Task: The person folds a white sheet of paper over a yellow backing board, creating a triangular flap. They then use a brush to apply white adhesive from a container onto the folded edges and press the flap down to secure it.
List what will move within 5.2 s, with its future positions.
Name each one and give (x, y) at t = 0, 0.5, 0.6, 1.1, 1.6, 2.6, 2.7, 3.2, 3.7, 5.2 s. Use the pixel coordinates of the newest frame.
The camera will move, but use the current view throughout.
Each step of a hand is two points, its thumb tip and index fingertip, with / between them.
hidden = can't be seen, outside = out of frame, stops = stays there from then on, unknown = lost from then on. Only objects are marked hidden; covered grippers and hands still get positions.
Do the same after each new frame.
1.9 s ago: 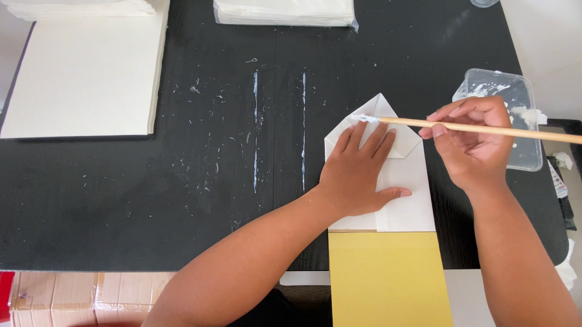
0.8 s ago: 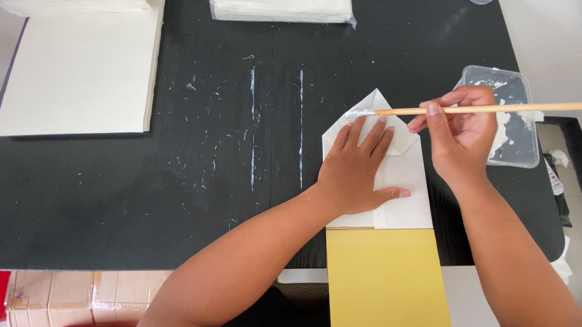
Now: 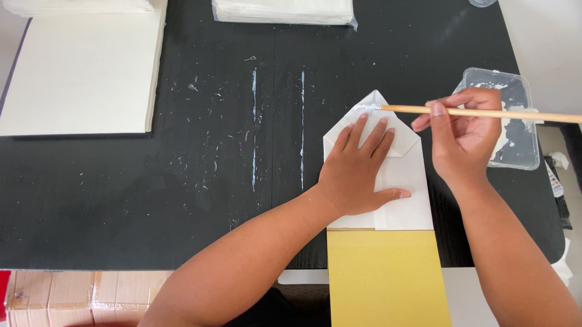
wooden glue brush: (477, 113) (478, 119) (481, 119) (485, 116) (488, 113) (490, 134) (490, 135) (489, 144) (492, 143) (496, 145)
left hand: (409, 195)/(390, 130) (409, 194)/(390, 131) (409, 194)/(390, 131) (409, 193)/(390, 131) (409, 194)/(390, 130) (402, 180)/(389, 131) stops
right hand: (437, 101)/(454, 101) (435, 108)/(459, 100) (439, 106)/(464, 99) (448, 102)/(470, 100) (453, 98)/(473, 99) (441, 116)/(463, 108) (440, 116)/(460, 106) (441, 122)/(462, 113) (434, 121)/(452, 112) (444, 127)/(455, 116)

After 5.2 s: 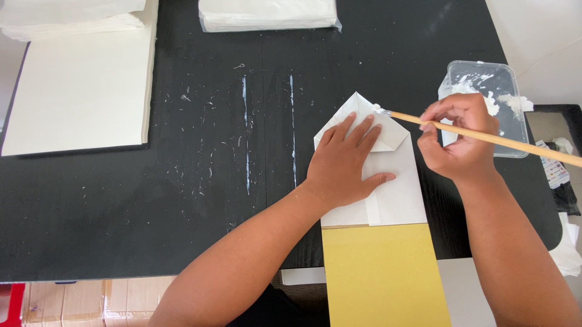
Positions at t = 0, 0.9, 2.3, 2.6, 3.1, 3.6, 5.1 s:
wooden glue brush: (478, 135) (472, 130) (567, 97) (553, 76) (481, 62) (519, 61) (514, 62)
folded white paper: (367, 166) (367, 166) (367, 166) (367, 166) (367, 166) (367, 166) (365, 182)
left hand: (392, 175)/(377, 128) (393, 175)/(377, 129) (391, 174)/(378, 129) (391, 173)/(379, 128) (388, 171)/(378, 129) (386, 170)/(377, 129) (354, 153)/(361, 129)
right hand: (427, 121)/(437, 110) (421, 118)/(432, 106) outside (548, 71)/outside (520, 81)/(520, 57) (506, 95)/(489, 90) (364, 152)/(365, 104)

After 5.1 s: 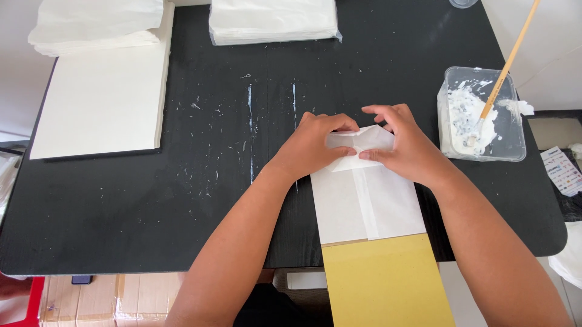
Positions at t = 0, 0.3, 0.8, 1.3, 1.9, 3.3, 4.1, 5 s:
left hand: (354, 156)/(360, 133) (345, 150)/(356, 135) (349, 166)/(355, 147) (348, 165)/(341, 142) (348, 165)/(336, 139) (347, 164)/(354, 154) (347, 169)/(348, 156) (350, 163)/(345, 138)
right hand: (364, 155)/(365, 109) (366, 153)/(364, 117) (366, 154)/(363, 135) (364, 159)/(360, 155) (362, 158)/(359, 149) (373, 153)/(373, 120) (372, 161)/(365, 127) (370, 161)/(372, 123)

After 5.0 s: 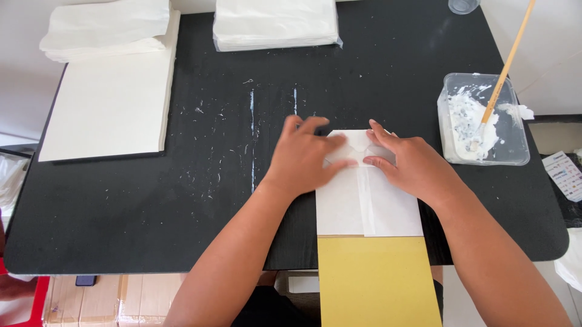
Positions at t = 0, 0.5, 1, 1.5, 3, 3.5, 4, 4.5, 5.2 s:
left hand: (350, 167)/(345, 142) (356, 177)/(358, 152) (360, 180)/(361, 163) (351, 178)/(351, 152) (348, 171)/(348, 147) (340, 166)/(340, 151) (339, 168)/(341, 150) (334, 168)/(339, 154) (339, 161)/(347, 147)
right hand: (369, 164)/(371, 127) (368, 164)/(373, 125) (365, 166)/(371, 128) (366, 165)/(367, 131) (365, 160)/(362, 126) (366, 162)/(357, 136) (361, 168)/(357, 142) (360, 168)/(353, 151) (362, 164)/(356, 147)

